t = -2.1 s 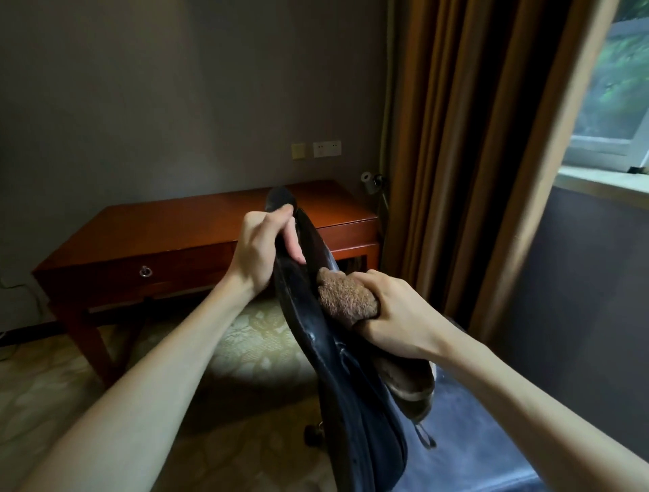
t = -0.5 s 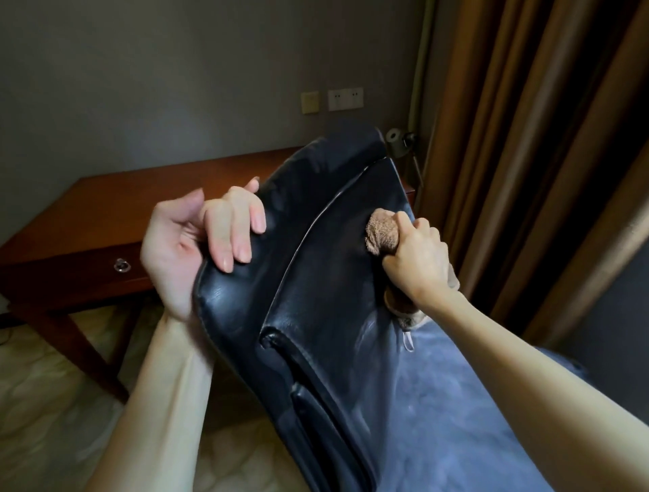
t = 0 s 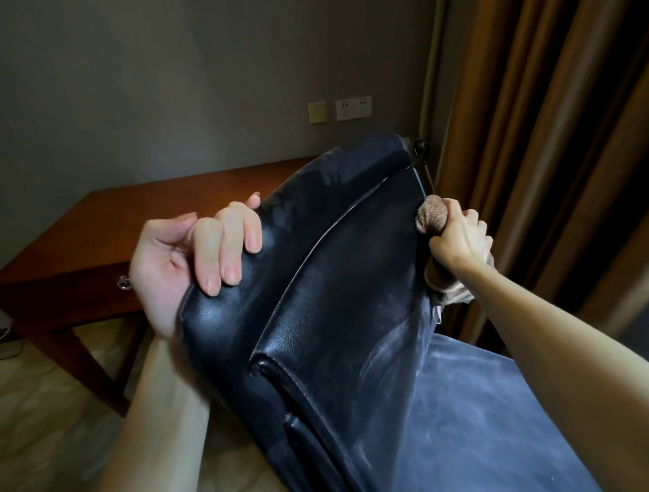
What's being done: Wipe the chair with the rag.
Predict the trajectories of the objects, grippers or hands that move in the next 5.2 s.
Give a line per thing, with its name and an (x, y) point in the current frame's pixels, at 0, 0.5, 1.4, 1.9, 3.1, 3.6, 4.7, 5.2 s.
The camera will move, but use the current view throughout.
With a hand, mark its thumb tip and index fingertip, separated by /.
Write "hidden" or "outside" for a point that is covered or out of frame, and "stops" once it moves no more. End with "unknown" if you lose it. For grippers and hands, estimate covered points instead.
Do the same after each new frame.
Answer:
brown rag: (438, 243) (409, 303) outside outside (462, 243) (413, 307) (497, 302) (456, 281)
black leather swivel chair: hidden (389, 454) outside (443, 480) (415, 366) (409, 377) (431, 351) (418, 331)
right hand: (437, 246)/(443, 205) (411, 323)/(401, 272) outside/(368, 451) outside/(371, 414) (465, 259)/(475, 212) (420, 329)/(404, 292) (495, 313)/(503, 257) (454, 290)/(457, 255)

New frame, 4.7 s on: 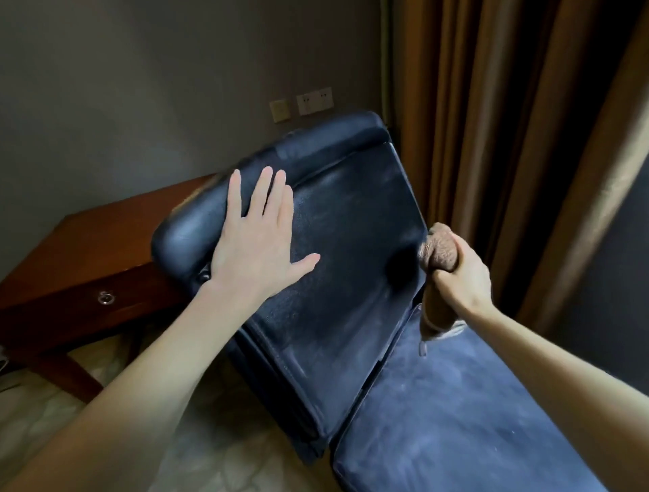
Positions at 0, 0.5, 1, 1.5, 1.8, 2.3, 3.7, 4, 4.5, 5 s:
brown rag: (438, 269) (407, 255) (344, 318) (364, 333) (352, 331) (315, 301) (352, 303) (352, 325) (392, 366) (451, 418)
black leather swivel chair: (370, 320) (358, 305) (373, 284) (361, 334) (359, 318) (365, 291) (396, 284) (397, 285) (412, 329) (412, 329)
left hand: (318, 250)/(281, 181) (313, 254)/(280, 182) (303, 254)/(274, 181) (307, 254)/(274, 183) (310, 247)/(280, 178) (311, 217)/(304, 168) (325, 225)/(317, 187) (329, 224)/(322, 185) (335, 285)/(329, 240) (293, 375)/(279, 341)
right hand: (437, 279)/(440, 226) (404, 263)/(406, 230) (350, 345)/(342, 284) (368, 345)/(344, 297) (367, 350)/(343, 279) (321, 340)/(297, 288) (362, 319)/(335, 286) (355, 352)/(327, 315) (403, 391)/(370, 340) (474, 451)/(424, 376)

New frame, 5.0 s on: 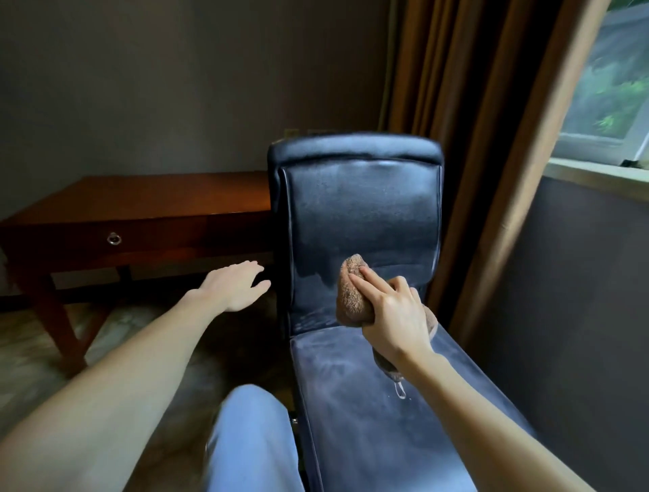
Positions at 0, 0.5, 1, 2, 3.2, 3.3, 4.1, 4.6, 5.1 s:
brown rag: (363, 301) (383, 310) (326, 321) (325, 343) (326, 322) (326, 329) (374, 254) (379, 301) (381, 337)
black leather swivel chair: (367, 284) (367, 284) (367, 284) (364, 280) (362, 277) (363, 277) (350, 296) (369, 280) (366, 284)
left hand: (268, 278)/(262, 263) (295, 287)/(285, 277) (256, 247)/(226, 255) (290, 246)/(264, 246) (283, 250)/(256, 251) (282, 250)/(256, 251) (308, 258)/(263, 252) (318, 254)/(279, 246) (316, 255)/(278, 246)
right hand: (373, 323)/(352, 274) (392, 329)/(375, 280) (339, 342)/(316, 300) (332, 356)/(313, 325) (321, 333)/(307, 324) (322, 337)/(307, 330) (380, 276)/(363, 241) (370, 309)/(360, 296) (383, 358)/(368, 334)

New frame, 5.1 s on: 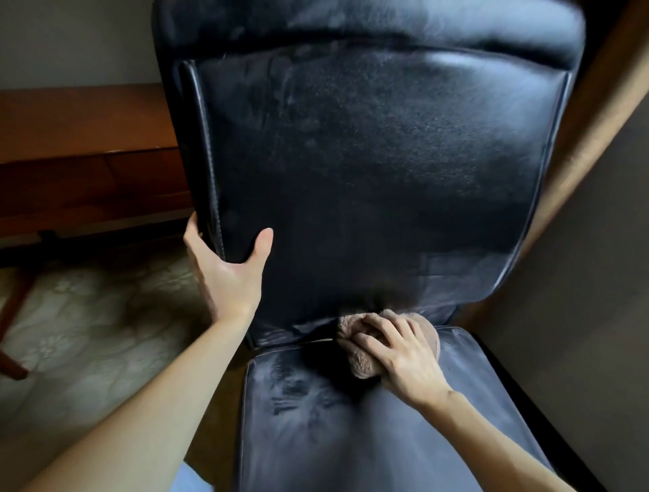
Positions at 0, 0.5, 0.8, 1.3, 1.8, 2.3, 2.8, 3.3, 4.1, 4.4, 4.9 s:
brown rag: (377, 340) (443, 211) (431, 255) (419, 296) (422, 335) (523, 217) (463, 286) (422, 324) (363, 321) (287, 338) (321, 389)
black leather swivel chair: (355, 269) (360, 282) (358, 274) (369, 270) (366, 273) (365, 280) (355, 268) (357, 266) (358, 265) (347, 270) (347, 284)
left hand: (267, 230)/(199, 214) (265, 228)/(199, 213) (267, 227)/(206, 211) (266, 225)/(208, 211) (267, 225)/(209, 212) (263, 229)/(200, 216) (257, 231)/(199, 218) (250, 234)/(191, 222) (258, 236)/(192, 223) (254, 236)/(190, 226) (248, 255)/(180, 230)
right hand: (381, 369)/(359, 337) (448, 241)/(424, 189) (425, 277)/(412, 241) (399, 306)/(397, 294) (428, 371)/(410, 327) (530, 258)/(538, 191) (467, 328)/(467, 272) (420, 349)/(459, 303) (355, 330)/(397, 301) (274, 340)/(329, 318) (336, 364)/(319, 373)

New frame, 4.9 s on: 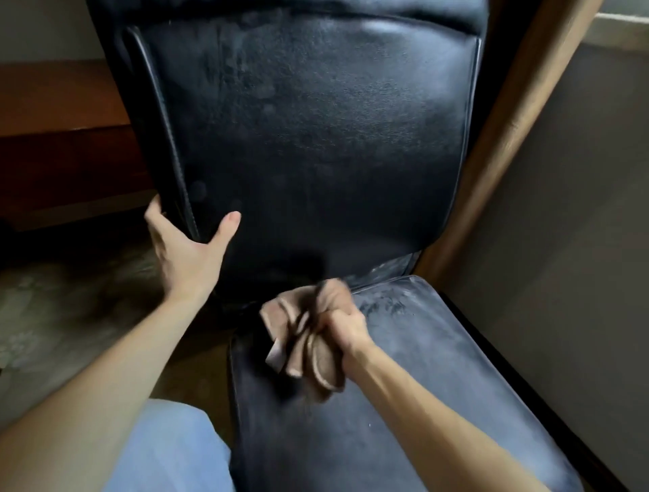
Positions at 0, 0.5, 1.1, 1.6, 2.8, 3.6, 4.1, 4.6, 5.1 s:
brown rag: (307, 333) (412, 286) (287, 305) (274, 357) (374, 291) (259, 350) (320, 319) (232, 342) (278, 346)
left hand: (233, 215)/(163, 197) (220, 224)/(176, 220) (225, 223)/(180, 219) (227, 228)/(177, 223) (215, 239)/(177, 241) (221, 240)/(184, 239) (223, 239)/(192, 233) (221, 241)/(178, 237) (171, 237)/(193, 233)
right hand: (319, 311)/(304, 319) (416, 269)/(429, 254) (289, 296)/(314, 284) (275, 345)/(268, 329) (380, 270)/(374, 277) (257, 329)/(249, 333) (320, 295)/(321, 298) (232, 323)/(234, 319) (286, 320)/(285, 326)

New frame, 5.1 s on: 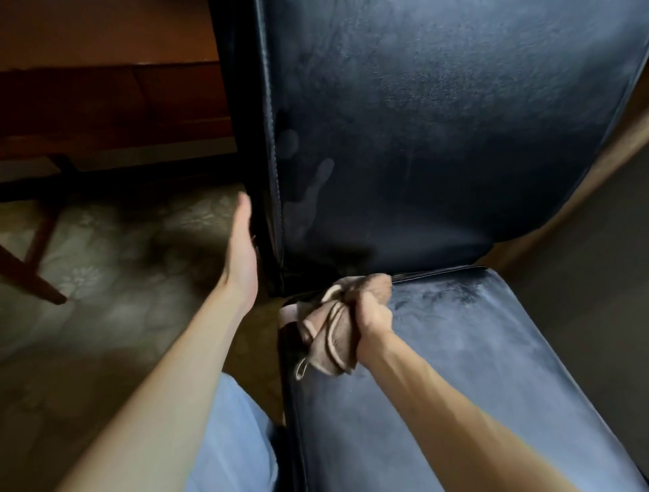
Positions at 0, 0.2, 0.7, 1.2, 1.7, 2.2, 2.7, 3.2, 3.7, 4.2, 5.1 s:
brown rag: (337, 323) (310, 318) (293, 317) (385, 151) (299, 160) (315, 234) (290, 69) (304, 274) (293, 306) (302, 317) (303, 353)
black leather swivel chair: (411, 223) (402, 220) (407, 208) (426, 226) (423, 219) (422, 223) (414, 225) (405, 206) (395, 208) (403, 218) (397, 236)
left hand: (251, 193)/(267, 191) (262, 195)/(268, 193) (264, 199)/(270, 199) (221, 164)/(234, 180) (209, 177)/(243, 181) (232, 179)/(240, 168) (187, 179)/(242, 171) (177, 187)/(245, 183) (222, 210)/(265, 215) (227, 213)/(260, 214) (267, 290)/(259, 298)
right hand: (348, 297)/(344, 302) (311, 297)/(314, 293) (300, 294)/(282, 294) (393, 122)/(391, 62) (288, 204)/(260, 140) (313, 279)/(280, 233) (280, 123)/(255, 59) (300, 296)/(279, 274) (280, 337)/(270, 290) (286, 339)/(269, 303) (302, 387)/(275, 343)

